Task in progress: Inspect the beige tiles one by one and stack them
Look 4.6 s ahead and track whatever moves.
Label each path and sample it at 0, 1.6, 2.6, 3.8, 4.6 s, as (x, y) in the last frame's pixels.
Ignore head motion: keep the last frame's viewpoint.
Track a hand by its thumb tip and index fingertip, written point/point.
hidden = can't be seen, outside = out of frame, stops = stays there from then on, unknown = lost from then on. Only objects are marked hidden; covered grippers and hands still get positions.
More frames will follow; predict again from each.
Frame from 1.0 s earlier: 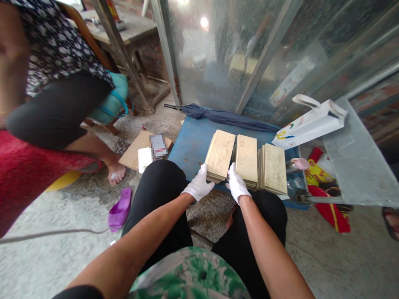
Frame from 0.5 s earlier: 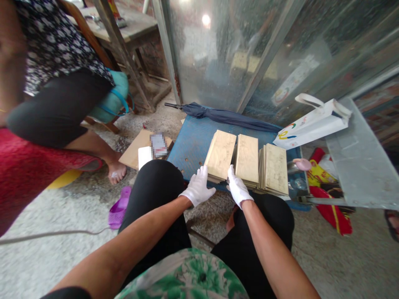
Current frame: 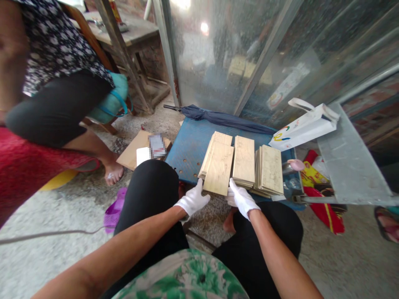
beige rectangular tile: (219, 169) (216, 182) (211, 194) (210, 193) (211, 188)
left hand: (209, 196)/(205, 180) (205, 197)/(205, 195) (202, 193)/(205, 191) (203, 194)/(203, 192) (204, 177)/(202, 165)
right hand: (231, 180)/(225, 190) (222, 180)/(222, 184) (214, 198)/(217, 195) (214, 195)/(216, 193) (222, 174)/(225, 175)

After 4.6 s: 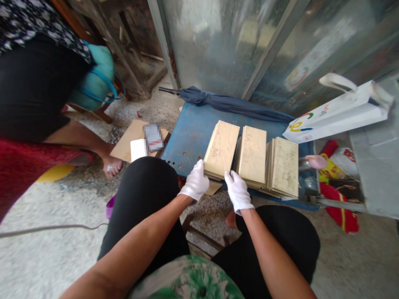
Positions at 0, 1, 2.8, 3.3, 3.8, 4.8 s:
beige rectangular tile: (222, 149) (215, 164) (211, 183) (211, 191) stops
left hand: (205, 176)/(203, 161) (211, 191)/(206, 184) (203, 179)/(204, 172) (199, 192)/(203, 190) (200, 188)/(201, 188) (207, 179)/(203, 161)
right hand: (226, 173)/(229, 173) (219, 185)/(220, 194) (213, 192)/(216, 189) (214, 195)/(216, 192) (214, 191)/(218, 191) (220, 180)/(230, 172)

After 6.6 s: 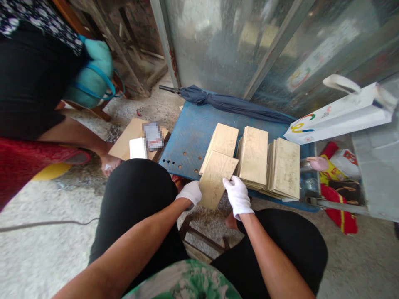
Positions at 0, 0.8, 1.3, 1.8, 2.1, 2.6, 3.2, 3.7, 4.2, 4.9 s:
beige rectangular tile: (216, 179) (212, 190) (211, 191) (210, 191) (210, 191) (210, 191) (210, 191) hidden hidden hidden
beige rectangular tile: (224, 140) (224, 140) (224, 140) (224, 140) (224, 140) (217, 147) (212, 154) (214, 178) (216, 187) (217, 184)
left hand: (202, 194)/(202, 191) (202, 187)/(204, 182) (200, 189)/(201, 189) (202, 186)/(200, 187) (200, 173)/(199, 168) (206, 180)/(204, 165) (210, 186)/(208, 177) (208, 192)/(207, 193) (208, 193)/(205, 190) (210, 189)/(209, 187)
right hand: (224, 179)/(225, 180) (220, 199)/(221, 197) (218, 196)/(218, 192) (222, 188)/(221, 192) (230, 182)/(229, 178) (224, 182)/(229, 175) (221, 184)/(225, 181) (227, 180)/(224, 184) (227, 180)/(225, 183) (224, 187)/(223, 188)

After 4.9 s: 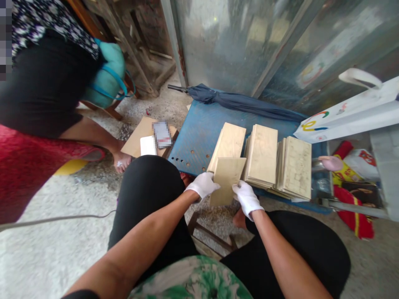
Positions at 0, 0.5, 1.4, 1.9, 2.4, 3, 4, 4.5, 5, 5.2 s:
beige rectangular tile: (226, 181) (224, 189) (218, 192) (219, 191) (219, 191) hidden hidden hidden hidden hidden
beige rectangular tile: (230, 143) (230, 143) (230, 143) (230, 143) (233, 151) (229, 174) (225, 180) (223, 184) (222, 191) (221, 191)
left hand: (218, 186)/(217, 184) (213, 187)/(214, 186) (210, 187)/(211, 186) (213, 172)/(213, 168) (218, 176)/(216, 171) (217, 189)/(212, 194) (214, 194)/(213, 190) (216, 185)/(216, 181) (212, 192)/(215, 186) (212, 192)/(214, 186)
right hand: (231, 185)/(231, 186) (225, 195)/(226, 192) (223, 194)/(224, 194) (233, 183)/(236, 176) unknown

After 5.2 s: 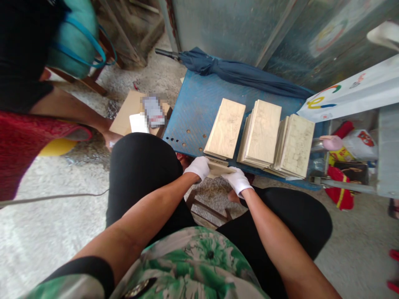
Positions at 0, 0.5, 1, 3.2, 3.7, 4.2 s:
beige rectangular tile: (218, 170) (218, 170) (216, 172) (208, 163) (208, 163) hidden
beige rectangular tile: (226, 128) (226, 128) (226, 128) (227, 157) (227, 170) (220, 166)
left hand: (208, 172)/(210, 166) (207, 169)/(210, 166) (205, 169)/(207, 168) (212, 184)/(214, 182) (216, 199)/(216, 195) (224, 151)/(219, 146)

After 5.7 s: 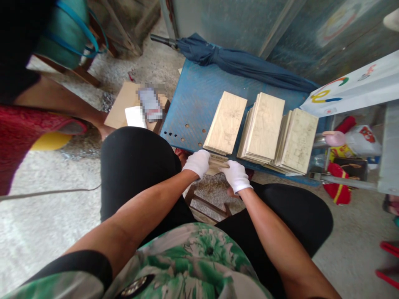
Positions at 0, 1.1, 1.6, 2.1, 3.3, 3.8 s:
left hand: (206, 164)/(208, 161) (212, 160)/(212, 161) (215, 152)/(211, 144) (217, 152)/(213, 138) (214, 146)/(211, 142) unknown
right hand: (220, 168)/(222, 166) (231, 156)/(233, 155) unknown

